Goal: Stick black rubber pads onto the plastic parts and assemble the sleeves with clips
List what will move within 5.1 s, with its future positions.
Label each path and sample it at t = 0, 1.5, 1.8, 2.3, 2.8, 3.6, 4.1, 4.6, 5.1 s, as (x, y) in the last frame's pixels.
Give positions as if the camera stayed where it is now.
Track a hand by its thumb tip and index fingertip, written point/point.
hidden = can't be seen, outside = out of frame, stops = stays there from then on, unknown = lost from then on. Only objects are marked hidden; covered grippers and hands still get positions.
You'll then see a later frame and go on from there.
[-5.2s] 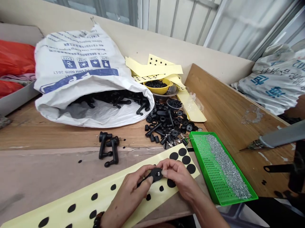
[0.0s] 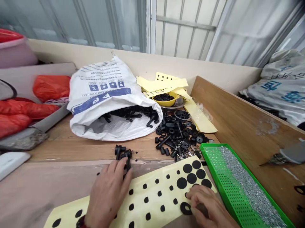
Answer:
black plastic crank handle: (127, 162) (164, 199) (163, 199) (164, 201) (162, 202) (160, 200) outside hidden hidden
round black rubber pad: (186, 208) (173, 195) (172, 195) (172, 196) (170, 201) (164, 197) outside hidden hidden
left hand: (132, 171)/(130, 162) (167, 197)/(172, 188) (166, 195)/(173, 189) (167, 196)/(172, 189) (173, 200)/(175, 198) (167, 198)/(164, 191) unknown
right hand: (195, 204)/(196, 212) (182, 194)/(185, 197) (180, 195)/(184, 197) (179, 196)/(183, 198) (179, 202)/(182, 203) (180, 188)/(174, 186) outside/(145, 218) (189, 184)/(186, 183) (191, 183)/(186, 183)

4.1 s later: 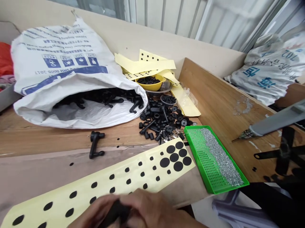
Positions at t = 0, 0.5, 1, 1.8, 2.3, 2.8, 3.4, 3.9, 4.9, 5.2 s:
black plastic crank handle: (94, 146) (94, 146) (94, 146) (91, 138) (123, 147) (139, 156) (143, 179) (143, 181) stops
round black rubber pad: (164, 163) (164, 163) (164, 163) (163, 168) (165, 163) (162, 168) (155, 170) (155, 171) stops
right hand: (133, 221)/(122, 199) (171, 163)/(167, 162) (172, 162)/(168, 162) (170, 170)/(167, 174) (173, 165)/(174, 168) (169, 167)/(172, 170) (164, 169)/(166, 171) (162, 170)/(165, 172) stops

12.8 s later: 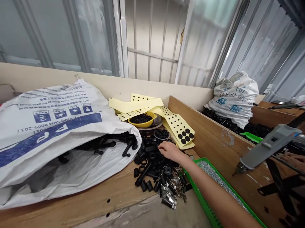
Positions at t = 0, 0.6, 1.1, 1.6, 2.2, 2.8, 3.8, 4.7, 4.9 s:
black plastic crank handle: (144, 174) (144, 174) (142, 177) (140, 179) (137, 183) (134, 184) (129, 187) (129, 186) (127, 185)
short black plastic sleeve: (136, 172) (136, 172) (136, 172) (125, 177) hidden hidden hidden hidden hidden
short black plastic sleeve: (149, 186) (149, 186) (149, 186) (149, 186) (149, 186) (141, 203) (136, 203) stops
bunch of metal clips: (173, 189) (173, 189) (173, 189) (173, 189) (173, 189) (173, 189) hidden (164, 192) (169, 190)
right hand: (157, 150)/(158, 149) (159, 155)/(155, 157) (149, 180)/(145, 165) (151, 167)/(147, 164) (150, 175)/(143, 167) (146, 191)/(141, 178) (160, 195)/(153, 186) (166, 189)/(161, 181) (174, 175)/(170, 170)

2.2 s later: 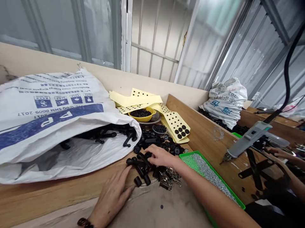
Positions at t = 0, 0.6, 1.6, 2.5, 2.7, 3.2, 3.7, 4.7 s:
black plastic crank handle: (138, 168) (134, 169) (129, 172) (129, 171) stops
left hand: (130, 182)/(131, 166) (127, 184)/(132, 164) (129, 181)/(131, 166) (132, 182)/(131, 163) (132, 182)/(131, 163) (131, 181)/(131, 163) (130, 179)/(129, 161) (125, 176)/(127, 163)
right hand: (151, 161)/(144, 154) (147, 174)/(141, 164) (159, 178)/(153, 171) (164, 173)/(160, 166) (171, 162)/(167, 158) (163, 164)/(163, 161) (181, 162)/(177, 159) (175, 162)/(164, 159)

